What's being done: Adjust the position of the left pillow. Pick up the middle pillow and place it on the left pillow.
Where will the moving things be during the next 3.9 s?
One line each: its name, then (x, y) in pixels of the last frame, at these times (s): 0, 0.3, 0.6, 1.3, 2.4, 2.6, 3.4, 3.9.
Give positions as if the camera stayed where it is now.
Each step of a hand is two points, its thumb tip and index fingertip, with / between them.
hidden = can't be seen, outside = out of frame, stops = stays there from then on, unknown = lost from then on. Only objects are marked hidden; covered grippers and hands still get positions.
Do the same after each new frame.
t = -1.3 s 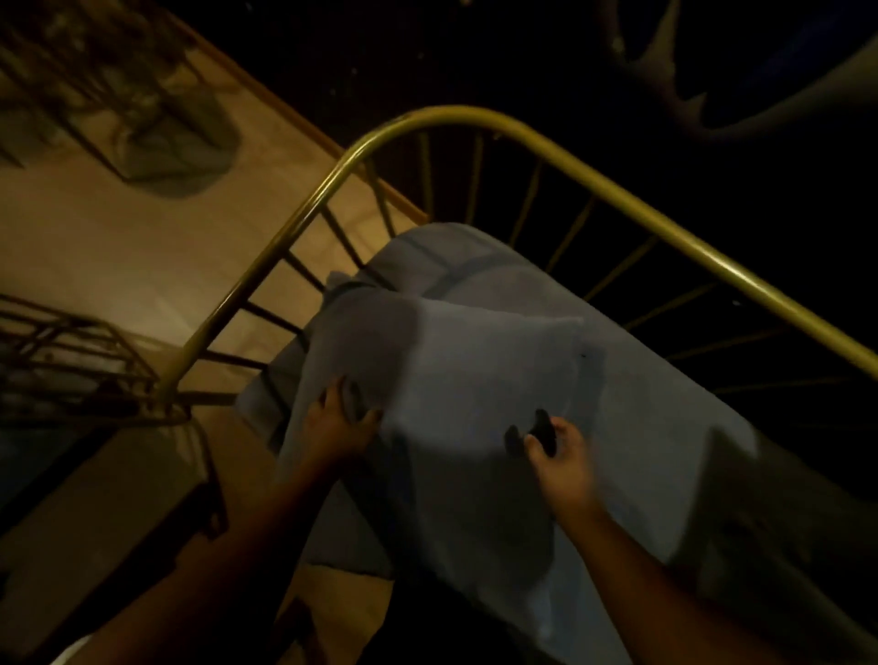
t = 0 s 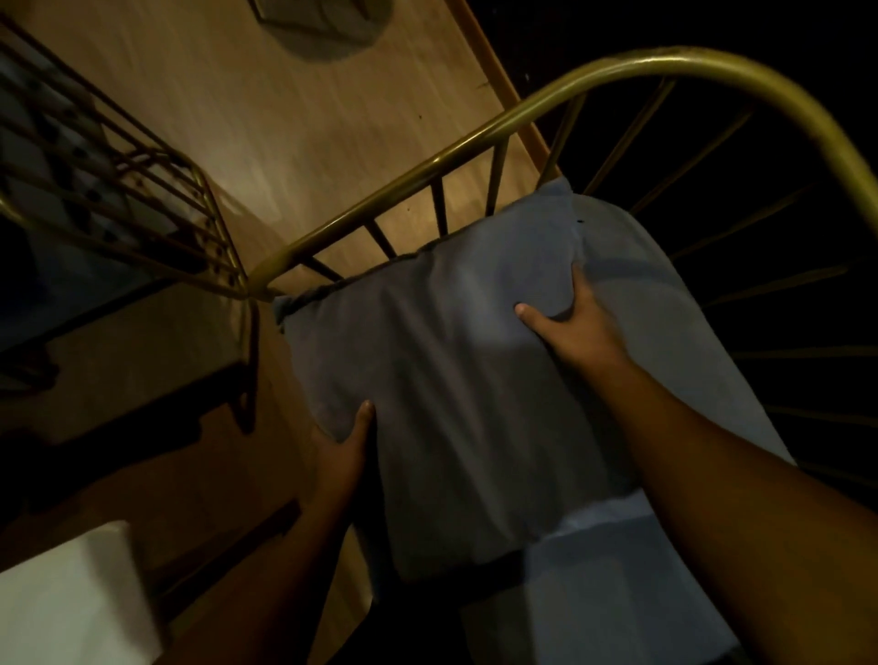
blue square pillow: (464, 391) (459, 389) (450, 381) (497, 353) stops
left hand: (371, 392)/(323, 401) (374, 390)/(325, 401) (379, 399)/(333, 404) (545, 496)/(523, 445) outside outside outside outside
right hand: (513, 298)/(572, 251) (508, 293)/(552, 250) (496, 275)/(532, 233) (608, 534)/(628, 495) unknown

